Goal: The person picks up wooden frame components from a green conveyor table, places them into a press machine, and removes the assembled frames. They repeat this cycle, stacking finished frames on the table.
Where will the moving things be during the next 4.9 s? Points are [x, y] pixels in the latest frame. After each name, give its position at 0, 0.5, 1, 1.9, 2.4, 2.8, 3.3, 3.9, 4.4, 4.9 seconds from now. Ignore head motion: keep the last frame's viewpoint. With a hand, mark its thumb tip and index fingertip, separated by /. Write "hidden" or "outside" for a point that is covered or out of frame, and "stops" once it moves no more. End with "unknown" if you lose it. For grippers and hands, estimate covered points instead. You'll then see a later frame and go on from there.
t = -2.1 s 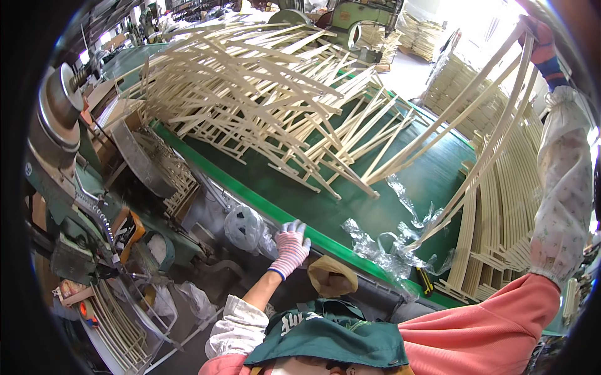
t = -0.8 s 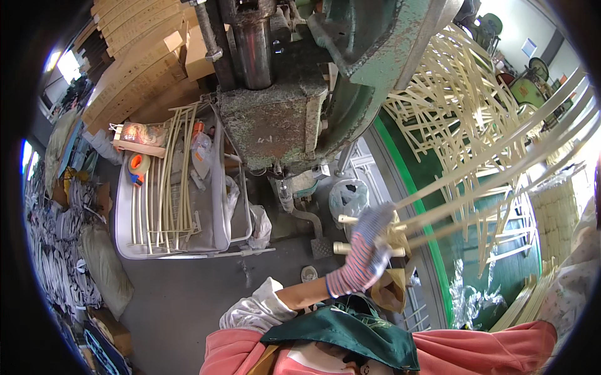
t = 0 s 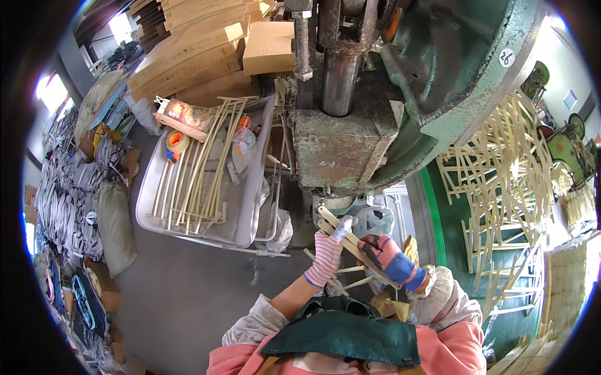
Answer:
cream two-rail frame: [346, 251] [336, 254] [333, 254] [246, 292] [237, 343] [270, 302] [291, 258] [295, 251] [296, 246] [295, 232]
cream two-rail frame: [357, 248] [347, 247] [343, 243] [337, 234] [337, 234] [337, 234] [337, 234] [341, 227] [340, 229] [340, 224]
left hand: [347, 222]/[350, 222] [327, 209]/[337, 219] [323, 213]/[333, 218] [191, 262]/[208, 254] outside/[134, 368] [261, 302]/[258, 294] [290, 223]/[298, 234] [321, 212]/[316, 231] [320, 211]/[318, 228] [310, 227]/[306, 233]
right hand: [360, 244]/[355, 250] [356, 221]/[355, 221] [333, 200]/[333, 197] [332, 249]/[326, 240] [310, 264]/[308, 266] [298, 310]/[296, 300] [361, 261]/[357, 241] [345, 241]/[340, 219] [347, 240]/[341, 219] [354, 235]/[348, 227]

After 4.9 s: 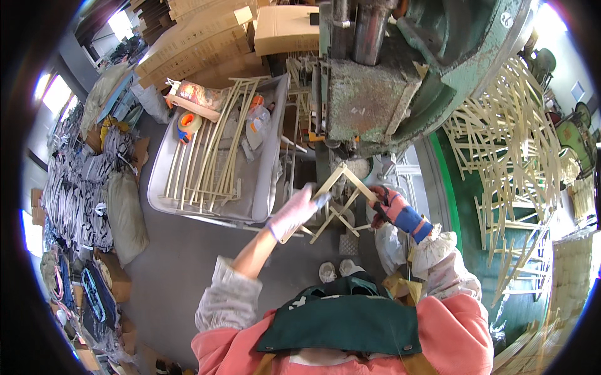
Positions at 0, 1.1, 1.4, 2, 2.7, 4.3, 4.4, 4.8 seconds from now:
cream two-rail frame: [315, 200] [319, 185] [300, 221] [294, 281] [313, 321] [327, 220] stops
cream two-rail frame: [361, 189] [363, 185] [358, 259] [312, 265] [324, 321] [366, 209] stops
left hand: [330, 195]/[326, 202] [317, 202]/[311, 199] [307, 229]/[287, 223] [167, 282]/[171, 283] [309, 301]/[312, 291] [346, 183]/[345, 191] [348, 187]/[346, 195] [336, 186]/[338, 193]
right hand: [374, 203]/[367, 195] [375, 198]/[372, 206] [382, 220]/[372, 220] [422, 223]/[404, 219] [325, 293]/[319, 278] [363, 176]/[361, 177] [358, 167]/[354, 167] [349, 167]/[347, 167]

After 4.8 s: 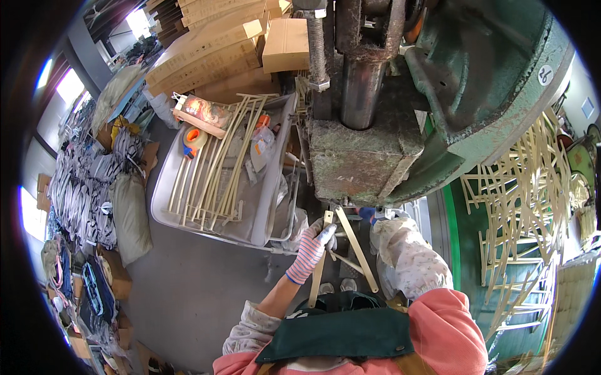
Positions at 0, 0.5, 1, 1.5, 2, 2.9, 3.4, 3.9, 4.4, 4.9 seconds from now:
cream two-rail frame: [319, 261] [329, 256] [333, 255] [321, 256] [324, 257] [329, 253] [321, 253] [314, 253] [305, 250] [312, 252]
cream two-rail frame: [357, 251] [365, 247] [364, 246] [354, 252] [360, 249] [365, 247] [366, 249] [368, 246] [357, 253] [367, 257]
left hand: [332, 225]/[334, 231] [333, 221]/[333, 207] [336, 217]/[339, 206] [335, 224]/[340, 215] [333, 223]/[336, 227] [335, 217]/[338, 209] [335, 214]/[338, 209] [335, 214]/[340, 212] [339, 217]/[344, 218] [341, 224]/[337, 204]
right hand: [351, 197]/[350, 196] [349, 204]/[346, 202] [349, 215]/[344, 204] [351, 197]/[346, 188] [350, 202]/[343, 196] [351, 205]/[346, 198] [346, 208]/[345, 211] [347, 210]/[337, 217] [346, 214]/[340, 218] [348, 218]/[348, 208]

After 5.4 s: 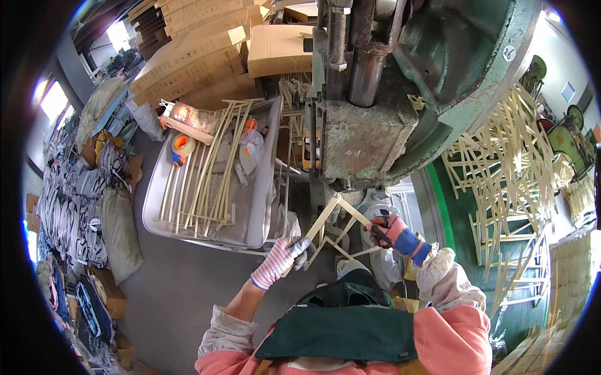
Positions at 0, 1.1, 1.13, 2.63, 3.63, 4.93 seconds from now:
cream two-rail frame: [319, 223] [336, 277] [341, 279] [573, 202] [497, 86] hidden
cream two-rail frame: [359, 217] [398, 276] [404, 278] [583, 221] [497, 99] hidden
cream two-rail frame: hidden hidden hidden [545, 286] [545, 286] [522, 301]
left hand: [306, 241]/[311, 251] [302, 282]/[299, 284] [313, 287]/[309, 287] [589, 237]/[599, 223] [495, 53]/[491, 52] [505, 242]/[504, 239]
right hand: [370, 226]/[366, 230] [419, 277]/[421, 266] [423, 278]/[424, 268] [547, 274]/[564, 258] [564, 225]/[564, 224] [513, 304]/[515, 304]

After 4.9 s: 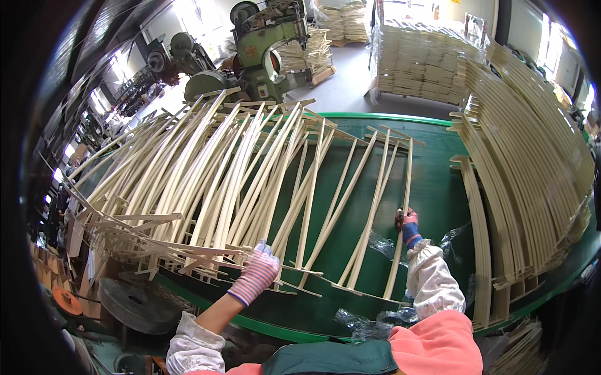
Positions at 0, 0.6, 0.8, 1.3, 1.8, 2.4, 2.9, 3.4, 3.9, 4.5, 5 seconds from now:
cream two-rail frame: [392, 216] [364, 212] [362, 207] [363, 222] [342, 204] [344, 207] [349, 205] [342, 209] [341, 211] [343, 203] [344, 198]
cream two-rail frame: [352, 206] [348, 209] [345, 206] [339, 222] [318, 206] [320, 204] [327, 202] [322, 200] [322, 204] [325, 199] [326, 195]
hinged cream double frame: hidden hidden hidden [239, 190] [263, 195] [250, 184] [242, 176] [231, 156] [242, 175] [235, 188] [243, 175]
left hand: [270, 264]/[268, 262] [250, 272]/[250, 263] [269, 272]/[266, 259] [351, 265]/[321, 239] [328, 292]/[332, 281] [203, 212]/[207, 201] [235, 190]/[207, 186] [211, 165]/[211, 152] [246, 219]/[236, 202] [218, 232]/[224, 214] [278, 275]/[286, 261]
right hand: [397, 210]/[400, 206] [371, 202]/[381, 195] [369, 197]/[381, 194] [371, 217]/[376, 210] [340, 197]/[351, 190] [347, 180]/[343, 185] [367, 178]/[351, 177] [338, 177]/[353, 176] [333, 178]/[345, 170] [344, 168]/[353, 168] [340, 167]/[356, 163]

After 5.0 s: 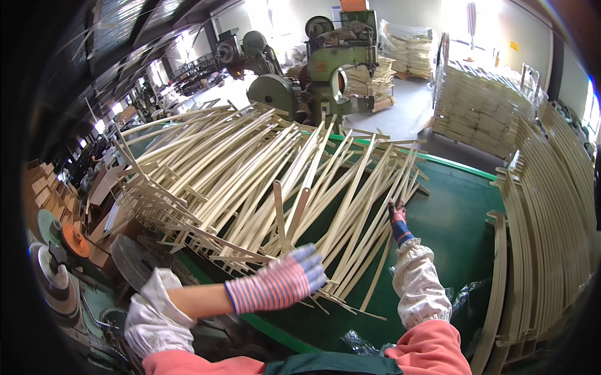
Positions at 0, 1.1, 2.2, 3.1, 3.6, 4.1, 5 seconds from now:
cream two-rail frame: [385, 230] [389, 230] [411, 256] [406, 256] [416, 265] [413, 263] [388, 230]
cream two-rail frame: [366, 223] [372, 228] [383, 247] [383, 247] [389, 254] [382, 246] [363, 234]
hinged cream double frame: [302, 187] [302, 187] [312, 215] [314, 191] stops
left hand: [311, 284]/[322, 274] [341, 234]/[339, 209] [314, 297]/[316, 286] [344, 321]/[344, 313] [399, 233]/[395, 222] [387, 221]/[376, 215] [373, 212]/[375, 192]
right hand: [387, 199]/[402, 199] [390, 198]/[403, 202] [430, 242]/[409, 244] [429, 243]/[411, 240] [416, 250]/[418, 248] [411, 259]/[413, 250] [394, 221]/[409, 220]

